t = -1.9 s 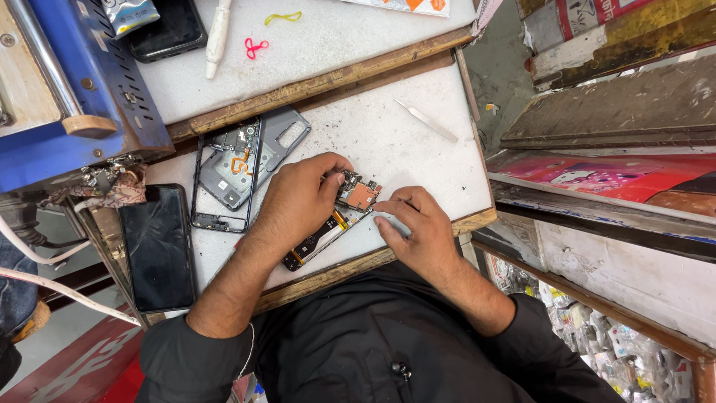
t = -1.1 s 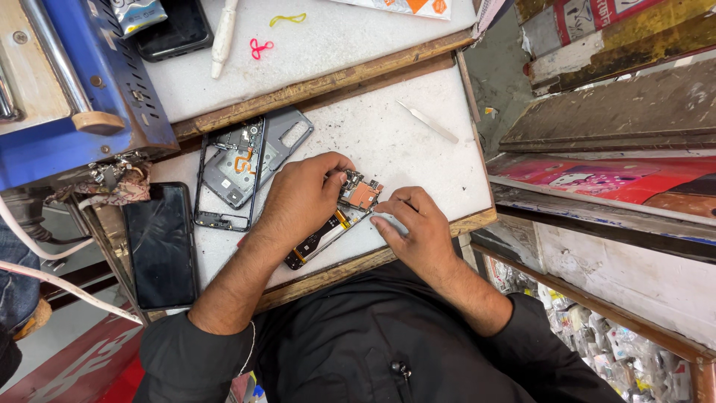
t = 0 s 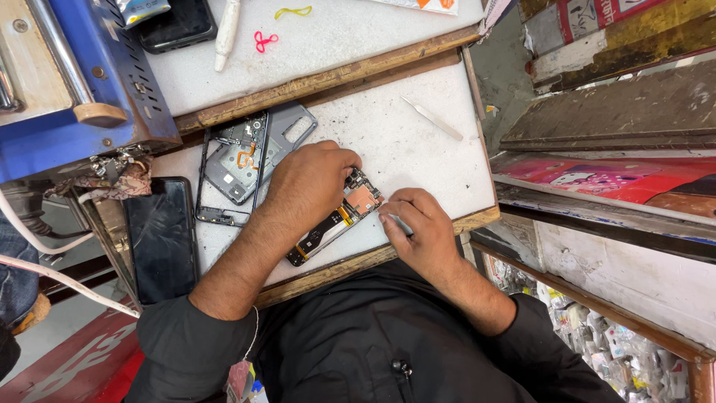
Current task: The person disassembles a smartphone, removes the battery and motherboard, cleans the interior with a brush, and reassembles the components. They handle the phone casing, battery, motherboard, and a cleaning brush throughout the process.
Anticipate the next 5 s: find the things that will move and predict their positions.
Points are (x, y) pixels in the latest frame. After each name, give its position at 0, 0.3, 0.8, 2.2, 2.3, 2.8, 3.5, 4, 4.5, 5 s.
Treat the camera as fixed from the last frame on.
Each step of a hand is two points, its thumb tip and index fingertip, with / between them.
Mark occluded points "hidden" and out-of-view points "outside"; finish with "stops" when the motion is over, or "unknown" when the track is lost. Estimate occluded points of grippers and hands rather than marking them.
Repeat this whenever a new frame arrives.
open phone chassis: (330, 222) (329, 219) (328, 219) (342, 200) (343, 200) (345, 196) (325, 213) stops
left hand: (347, 170)/(356, 168) (345, 166)/(352, 165) (349, 169)/(357, 168) (359, 224)/(337, 184) (359, 221)/(335, 183) (347, 217)/(340, 183) (351, 247)/(361, 223) (300, 276)/(297, 268) (339, 290)/(326, 251) (365, 279)/(348, 233)
right hand: (384, 218)/(383, 210) (382, 217)/(383, 206) (376, 229)/(364, 219) (384, 211)/(385, 186) (383, 210)/(384, 184) (373, 213)/(371, 195) (392, 204)/(366, 197) (383, 220)/(364, 200) stops

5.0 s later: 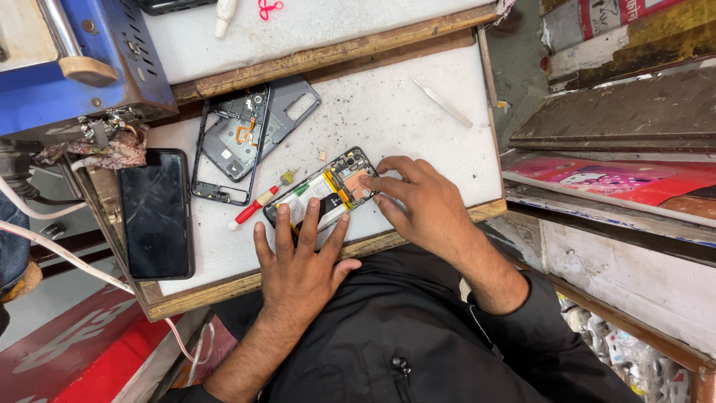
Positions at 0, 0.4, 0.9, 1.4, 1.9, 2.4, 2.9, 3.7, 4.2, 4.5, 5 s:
left hand: (360, 264)/(345, 217) (369, 257)/(357, 212) (377, 246)/(361, 205) (376, 247)/(365, 205) (377, 248)/(366, 204) (377, 246)/(366, 204) (377, 244)/(368, 201) (373, 236)/(369, 199) stops
right hand: (379, 202)/(367, 182) (377, 201)/(369, 183) (380, 195)/(368, 180) (380, 195)/(368, 180) (375, 195)/(372, 180) (384, 202)/(381, 192) (380, 198)/(378, 188) (377, 193)/(378, 179) stops

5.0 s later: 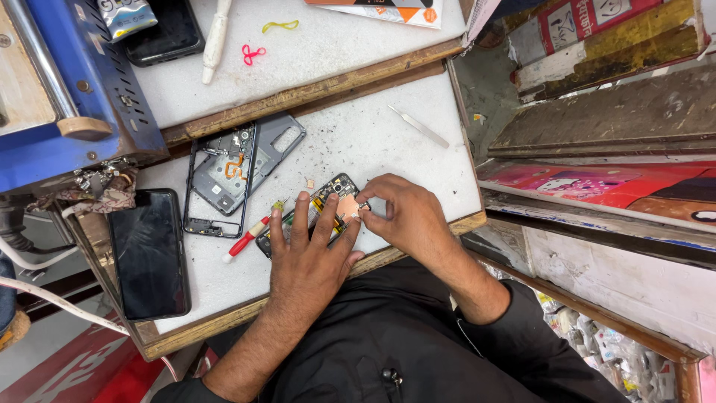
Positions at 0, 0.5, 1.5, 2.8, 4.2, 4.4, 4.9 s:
open phone chassis: (312, 214) (312, 214) (312, 214) (312, 214) (318, 207) (311, 206) (348, 178)
motherboard with copper shield: (342, 198) (342, 198) (342, 198) (342, 198) (330, 178) (321, 174) (350, 148)
silver battery with yellow edges: (310, 217) (310, 217) (310, 217) (310, 217) (311, 229) (306, 230) (345, 207)
left hand: (361, 258)/(356, 220) (359, 254)/(355, 218) (336, 257)/(328, 222) (337, 255)/(332, 216) (321, 242)/(280, 209) (323, 239)/(271, 207) (322, 222)/(289, 199)
right hand: (361, 215)/(361, 200) (364, 214)/(362, 199) (377, 223)/(368, 207) (362, 238)/(347, 217) (368, 183)/(377, 122) (352, 185)/(352, 134) (366, 158)/(350, 147)

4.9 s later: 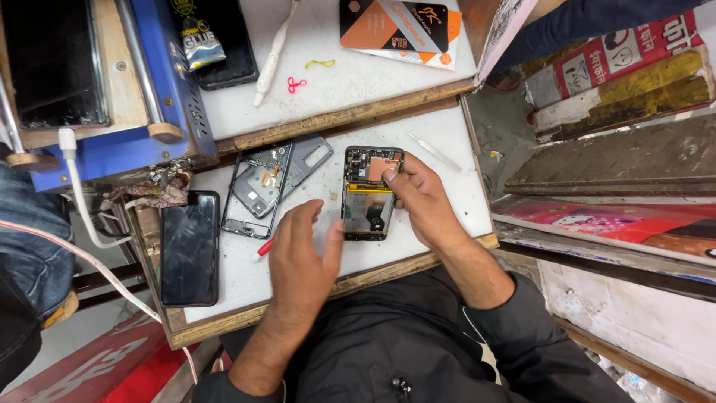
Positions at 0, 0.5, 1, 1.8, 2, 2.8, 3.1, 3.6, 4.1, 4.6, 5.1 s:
open phone chassis: (370, 193) (372, 190) (375, 187) (369, 182) (366, 181) (369, 189) (359, 203) (360, 199) (364, 200) (363, 176) (381, 174)
motherboard with copper shield: (374, 166) (377, 158) (379, 157) (379, 147) (375, 146) (370, 158) (346, 181) (344, 178) (345, 175) (351, 162) (371, 159)
silver battery with yellow edges: (367, 210) (369, 206) (366, 205) (309, 247) (310, 248) (310, 271) stops
mint green smartphone: (56, 58) (56, 58) (56, 58) (56, 58) (56, 58) (56, 58) (56, 58) (56, 58) (56, 58) (56, 58) outside
left hand: (345, 226)/(319, 202) (351, 207)/(340, 210) (348, 229)/(345, 224) (303, 259)/(315, 235) (304, 260)/(313, 238) (324, 262)/(313, 237) (352, 191)/(336, 156) (361, 183)/(351, 171) (357, 180)/(350, 170) (318, 152)/(299, 133) (32, 24)/(8, 18)
right hand: (388, 174)/(374, 164) (388, 166)/(376, 156) (392, 165)/(380, 153) (391, 154)/(376, 143) (388, 153)/(373, 145) (388, 164)/(370, 160) (365, 184)/(348, 187) (363, 170)/(359, 186) (366, 160)/(353, 165) (360, 212)/(358, 150) (373, 208)/(379, 146)

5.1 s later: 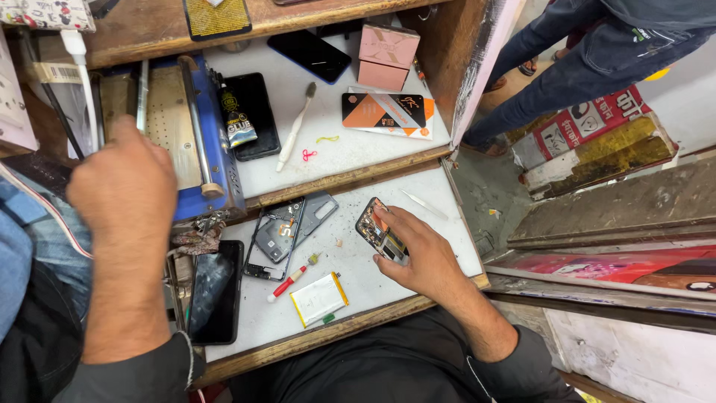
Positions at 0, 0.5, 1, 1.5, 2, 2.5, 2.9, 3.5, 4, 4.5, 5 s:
open phone chassis: (384, 233) (387, 238) (381, 238) (360, 230) (363, 231) (403, 236) (431, 238) stops
motherboard with copper shield: (375, 221) (377, 226) (372, 227) (349, 221) (351, 223) hidden hidden hidden hidden hidden hidden
mint green smartphone: (142, 106) (148, 120) (173, 143) (157, 143) (134, 110) (156, 141) stops
black and orange replacement screen: (384, 111) (384, 111) (384, 111) (384, 111) (384, 111) (384, 111) (397, 113) (389, 109) (345, 124) (319, 218) (336, 241)
left hand: (142, 141)/(129, 139) (138, 155)/(120, 133) (133, 160)/(133, 137) (131, 176)/(115, 140) (138, 168)/(131, 139) (281, 163)/(278, 143) (370, 136)/(381, 113) (367, 132)/(368, 119) (323, 146)/(333, 137) (291, 233)/(319, 208) (357, 289)/(329, 241)
right hand: (378, 261)/(380, 209) (383, 265)/(382, 216) (377, 266)/(376, 217) (358, 261)/(352, 209) (358, 266)/(351, 212) (403, 277)/(403, 212) (465, 231)/(412, 201) (471, 231)/(409, 208) (457, 249)/(412, 207) (451, 248)/(412, 198) (458, 248)/(418, 197)

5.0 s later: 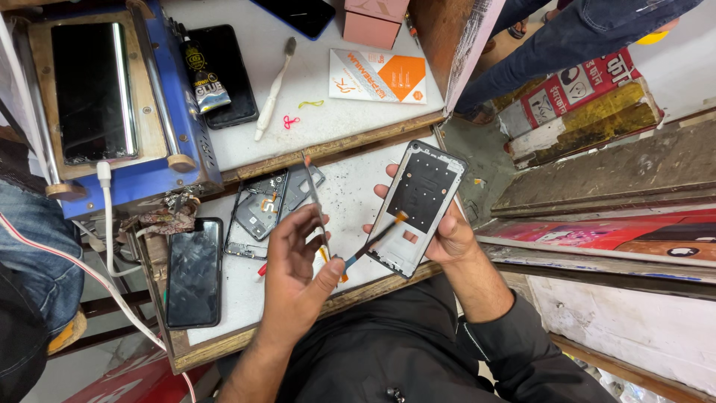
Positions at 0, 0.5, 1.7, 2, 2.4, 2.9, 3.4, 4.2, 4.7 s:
open phone chassis: (415, 209) (411, 208) (377, 212) (374, 213) hidden hidden hidden (397, 238) (393, 237)
black and orange replacement screen: (318, 213) (342, 251) (375, 210) (372, 211) (365, 205) (360, 219) (361, 228) (357, 236) (356, 234)
left hand: (340, 261)/(308, 210) (353, 295)/(312, 246) (390, 258)/(353, 206) (389, 258)/(357, 206) (380, 254)/(355, 208) (369, 257)/(354, 224) (371, 260)/(350, 226) (353, 294)/(357, 231) (355, 282)/(358, 231)
right hand: (448, 217)/(405, 161) (437, 226)/(404, 162) (400, 235)/(370, 165) (393, 236)/(368, 163) (380, 234)/(367, 163) (385, 217)/(381, 189) (383, 234)/(381, 200) (419, 237)/(389, 166) (407, 232)/(389, 168)

